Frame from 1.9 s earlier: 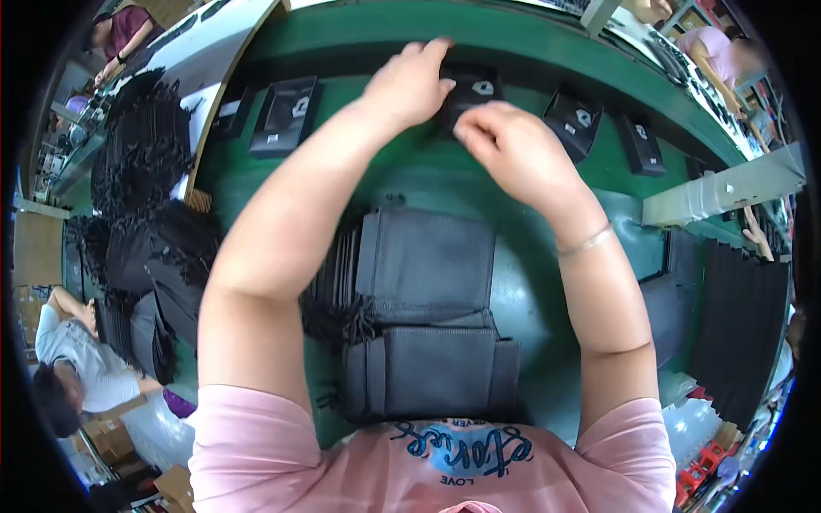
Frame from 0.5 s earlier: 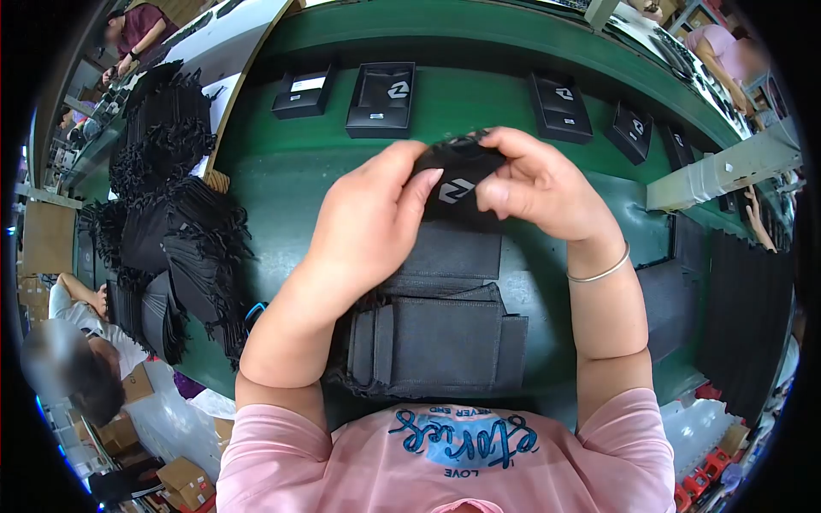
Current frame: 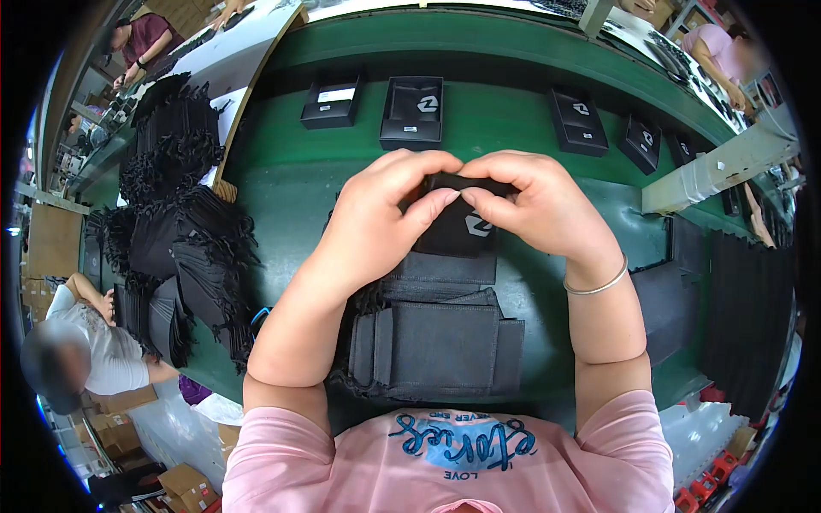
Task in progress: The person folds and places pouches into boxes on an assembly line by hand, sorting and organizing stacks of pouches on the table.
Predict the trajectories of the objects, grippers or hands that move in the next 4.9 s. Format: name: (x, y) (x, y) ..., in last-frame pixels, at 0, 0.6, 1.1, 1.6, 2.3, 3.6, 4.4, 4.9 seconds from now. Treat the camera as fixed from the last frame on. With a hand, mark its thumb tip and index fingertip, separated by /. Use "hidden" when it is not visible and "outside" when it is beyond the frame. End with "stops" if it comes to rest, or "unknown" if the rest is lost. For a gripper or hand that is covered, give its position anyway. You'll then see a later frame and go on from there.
black drawstring pouch with logo: (459, 215) (365, 40) (385, 76) (419, 98) (525, 178) stops
black drawstring pouch with logo: (443, 263) (443, 263) (443, 263) (443, 263) (444, 228) (435, 227) (431, 229) (366, 255)
stack of black drawstring pouches: (212, 263) (212, 263) (212, 263) (212, 263) (212, 263) (212, 263) (202, 316) (167, 307)
left hand: (440, 201)/(449, 173) (354, 28)/(353, 17) (382, 64)/(381, 56) (416, 78)/(416, 58) (394, 211)/(364, 178) (196, 339)/(177, 315) (193, 325)/(181, 260) (174, 315)/(148, 293)
right hand: (473, 200)/(464, 185) (388, 36)/(386, 26) (410, 61)/(409, 60) (441, 83)/(441, 71) (453, 214)/(456, 197) (441, 218)/(450, 200) (436, 217)/(439, 194) (310, 270)/(296, 170)

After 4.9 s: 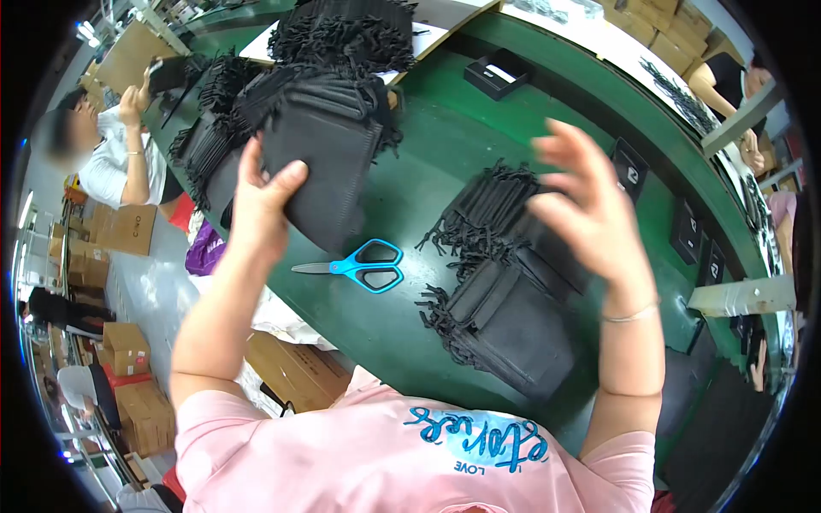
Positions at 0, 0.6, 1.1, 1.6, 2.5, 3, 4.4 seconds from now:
black drawstring pouch with logo: (554, 241) (554, 241) (554, 241) (554, 241) (630, 243) (635, 214) (656, 194)
stack of black drawstring pouches: (321, 154) (357, 197) (371, 198) (395, 190) (397, 180) stops
left hand: (301, 169)/(269, 136) (260, 174)/(302, 140) (306, 183)/(310, 167) (377, 189)/(376, 161) (604, 244)/(624, 225) (638, 206)/(648, 185) (666, 166)/(665, 160)
right hand: (528, 205)/(548, 129) (364, 188)/(357, 135) (376, 198)/(374, 172) (528, 154)/(535, 131) (621, 220)/(625, 215) (643, 219)/(641, 212) (670, 189)/(672, 184)

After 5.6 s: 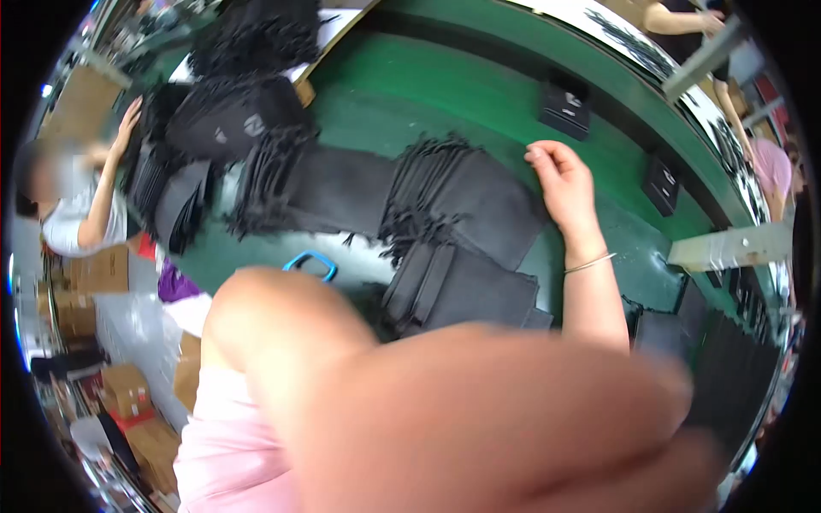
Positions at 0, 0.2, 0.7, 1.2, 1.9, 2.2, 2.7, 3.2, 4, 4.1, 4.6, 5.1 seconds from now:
left hand: (533, 412)/(557, 412) (522, 426)/(552, 426) (344, 297)/(355, 281) (510, 477)/(528, 471) outside outside/(582, 508) (610, 471)/(623, 449) (531, 186)/(535, 159) (433, 223)/(459, 180) (463, 261)/(488, 213) (364, 275)/(378, 234) (200, 378)/(188, 330)
right hand: (534, 155)/(529, 152) (531, 153)/(527, 151) (530, 155)/(527, 152) (528, 160)/(525, 158) (746, 220)/(772, 159) unknown

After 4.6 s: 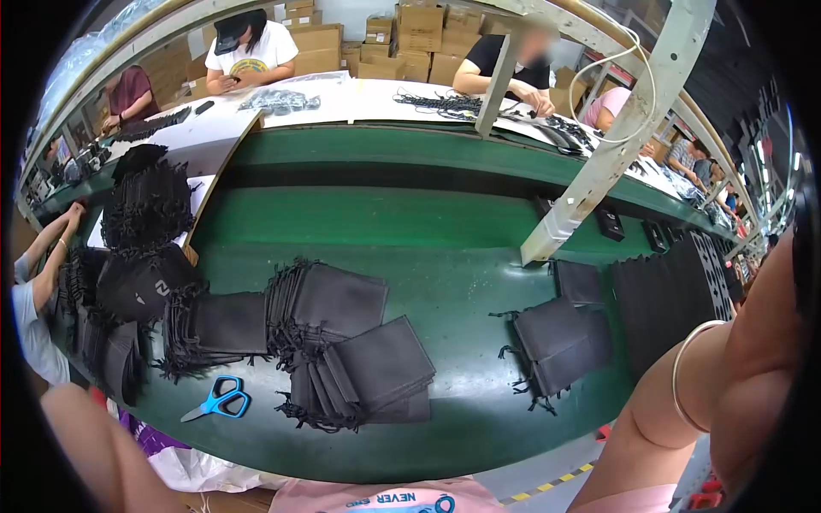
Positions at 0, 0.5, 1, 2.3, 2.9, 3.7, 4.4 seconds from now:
stack of black drawstring pouches: (124, 359) (124, 359) (124, 359) (124, 359) (127, 345) (102, 356) (194, 388)
left hand: (223, 344)/(223, 323) (153, 383)/(148, 355) (253, 372)/(250, 338) (223, 421)/(207, 394) (139, 353)/(110, 351) (103, 370)/(100, 370) (205, 418)/(206, 412)

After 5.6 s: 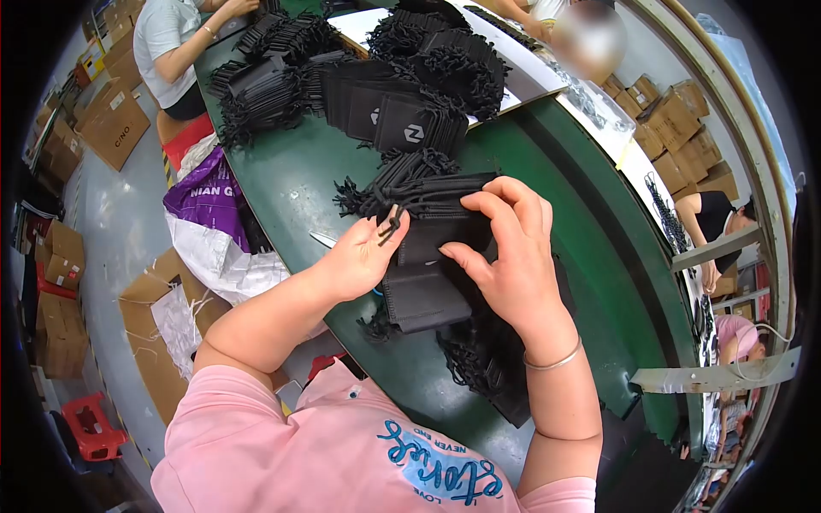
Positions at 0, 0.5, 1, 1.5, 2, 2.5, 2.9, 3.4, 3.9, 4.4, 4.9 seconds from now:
stack of black drawstring pouches: (434, 237) (436, 243) (436, 248) (436, 255) (392, 205) (318, 188) (313, 186) (332, 197) (363, 188) stops
left hand: (397, 207)/(401, 243) (407, 228)/(386, 267) (406, 236)/(391, 271) (415, 225)/(436, 244) (373, 234)/(390, 204) (310, 217)/(327, 203) (311, 216)/(327, 199) (333, 181)/(340, 156) (384, 188)/(398, 162) (566, 303)/(584, 281) (508, 289)/(536, 242)
right hand: (458, 250)/(468, 205) (467, 252)/(475, 235) (468, 255)/(472, 245) (442, 278)/(436, 269) (349, 257)/(347, 224) (332, 164)/(344, 156) (318, 243)/(330, 205) (327, 273)/(327, 230) (608, 343)/(613, 325) (575, 298)/(583, 274) (541, 301)/(562, 268)

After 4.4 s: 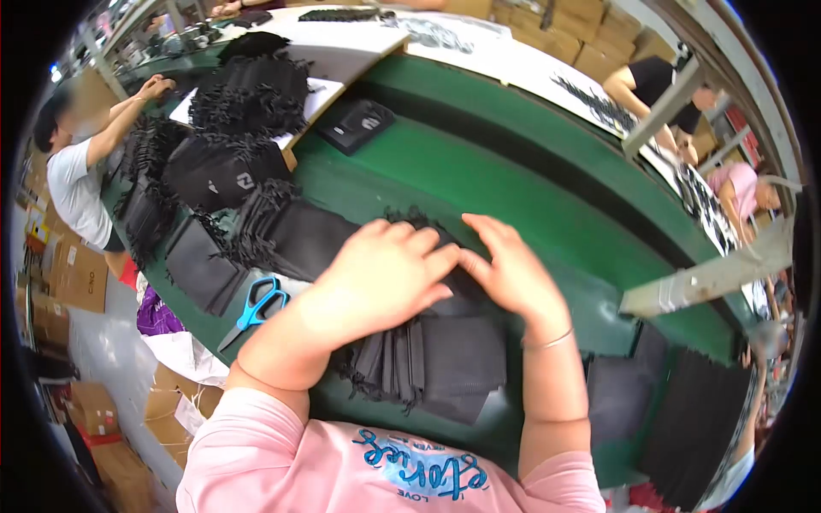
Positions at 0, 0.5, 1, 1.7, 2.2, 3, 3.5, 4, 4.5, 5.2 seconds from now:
black drawstring pouch with logo: (459, 285) (459, 285) (455, 272) (479, 275) (485, 270) (486, 264) (477, 262) (494, 242) (497, 122) (507, 161)
left hand: (431, 283)/(441, 247) (381, 287)/(388, 223) (414, 290)/(410, 227) (455, 274)/(449, 231) (472, 295)/(493, 275) (474, 253)/(489, 226) (469, 244)/(478, 224) (474, 228)/(482, 204) (491, 105)/(494, 100) (502, 142)/(506, 134)
right hand: (463, 264)/(466, 230) (431, 282)/(441, 233) (465, 269)/(473, 232) (497, 273)/(498, 258) (490, 271)/(480, 245) (498, 256)/(502, 235) (491, 253)/(494, 231) (493, 245)/(496, 226) (512, 124)/(512, 117) (527, 152)/(528, 145)

